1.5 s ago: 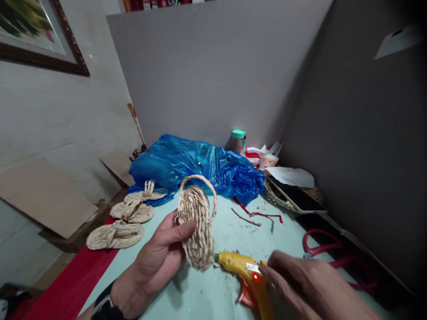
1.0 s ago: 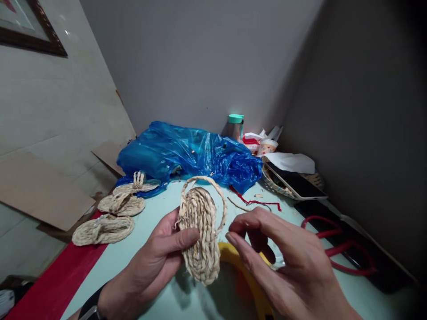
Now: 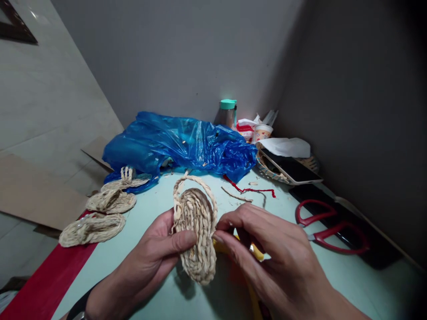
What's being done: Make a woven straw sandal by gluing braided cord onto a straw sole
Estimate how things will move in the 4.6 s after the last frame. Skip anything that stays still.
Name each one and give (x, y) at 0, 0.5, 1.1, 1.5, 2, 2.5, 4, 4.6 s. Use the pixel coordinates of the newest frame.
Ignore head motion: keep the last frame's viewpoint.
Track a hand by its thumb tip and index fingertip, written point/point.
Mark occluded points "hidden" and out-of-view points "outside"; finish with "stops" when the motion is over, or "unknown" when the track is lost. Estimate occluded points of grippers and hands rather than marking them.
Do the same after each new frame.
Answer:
woven straw sandal with braided strap: (195, 234) (197, 235) (197, 235) (196, 235) (196, 236) (196, 236) (185, 254) (162, 317)
left hand: (200, 231)/(200, 209) (203, 230)/(205, 210) (205, 231)/(206, 209) (204, 234)/(204, 213) (205, 231)/(207, 209) (204, 232)/(210, 209) (192, 244)/(203, 224) (171, 282)/(186, 265)
right hand: (223, 229)/(220, 238) (223, 233)/(222, 241) (222, 234)/(223, 245) (221, 237)/(223, 248) (221, 237)/(220, 248) (221, 237)/(220, 247) (219, 235)/(218, 246) outside/(183, 293)

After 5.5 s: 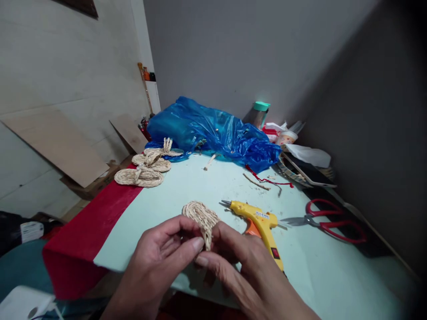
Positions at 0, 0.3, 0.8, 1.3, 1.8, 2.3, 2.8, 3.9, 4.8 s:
woven straw sandal with braided strap: (202, 224) (204, 226) (203, 227) (203, 230) (206, 229) (207, 227) (210, 226) (215, 222) (215, 224)
left hand: (210, 235)/(203, 234) (208, 232)/(202, 231) (208, 228)/(205, 225) (207, 220)/(212, 230) (205, 214)/(205, 214) (204, 216)/(215, 216) (216, 214)/(220, 218) (222, 208)/(221, 211) (225, 217)/(225, 215)
right hand: (197, 253)/(205, 264) (190, 256)/(202, 276) (230, 260)/(207, 234) (229, 252)/(212, 230) (223, 216)/(222, 223) (216, 213)/(215, 220) (220, 213)/(215, 218) (235, 213)/(220, 200) (230, 211)/(227, 213)

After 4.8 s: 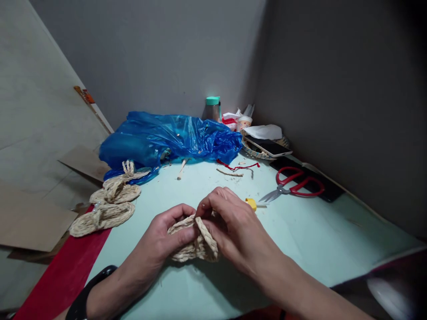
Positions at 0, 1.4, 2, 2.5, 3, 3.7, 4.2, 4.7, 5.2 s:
woven straw sandal with braided strap: (193, 241) (178, 218) (189, 221) (192, 223) (192, 237) (195, 254) (192, 259) (190, 248) (192, 246)
left hand: (201, 228)/(202, 225) (177, 209)/(170, 201) (181, 214)/(180, 210) (186, 216)/(184, 213) (189, 224)/(193, 214) (196, 242)/(206, 227) (196, 237)/(201, 225) (189, 223)/(193, 207) (194, 226)/(198, 227)
right hand: (205, 219)/(201, 223) (206, 230)/(209, 209) (204, 228)/(212, 200) (204, 229)/(214, 200) (227, 230)/(212, 213) (207, 227)/(199, 233) (205, 225)/(197, 233) (204, 224)/(198, 228) (202, 224)/(198, 228)

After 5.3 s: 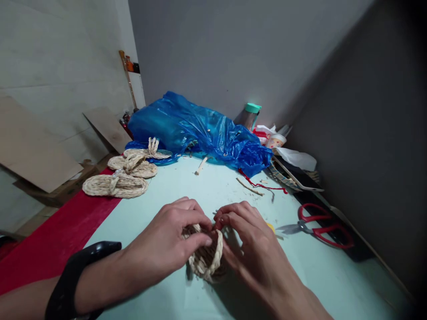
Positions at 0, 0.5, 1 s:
woven straw sandal with braided strap: (204, 252) (208, 260) (211, 255)
left hand: (212, 236)/(215, 239) (214, 240)/(221, 257) (214, 238)/(217, 239)
right hand: (220, 232)/(216, 235) (225, 241)/(219, 241) (266, 235)/(260, 227)

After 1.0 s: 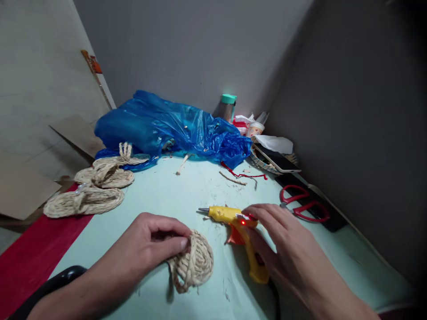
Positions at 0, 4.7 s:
left hand: (192, 240)/(198, 240) (183, 246)/(192, 252)

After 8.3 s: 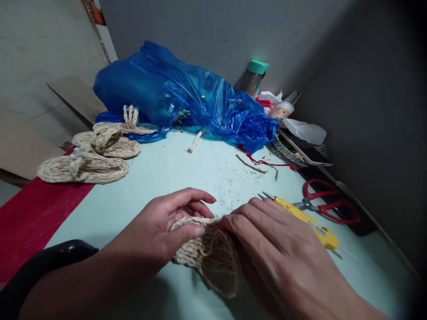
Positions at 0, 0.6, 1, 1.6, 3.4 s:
woven straw sandal with braided strap: (207, 245) (205, 252) (210, 257) (258, 297) hidden
left hand: (208, 223)/(217, 203) (218, 229)/(216, 201) (218, 233)/(216, 212) (267, 264)/(252, 229) unknown
right hand: (231, 233)/(226, 243) (220, 238)/(216, 249) (216, 258)/(211, 249) outside unknown

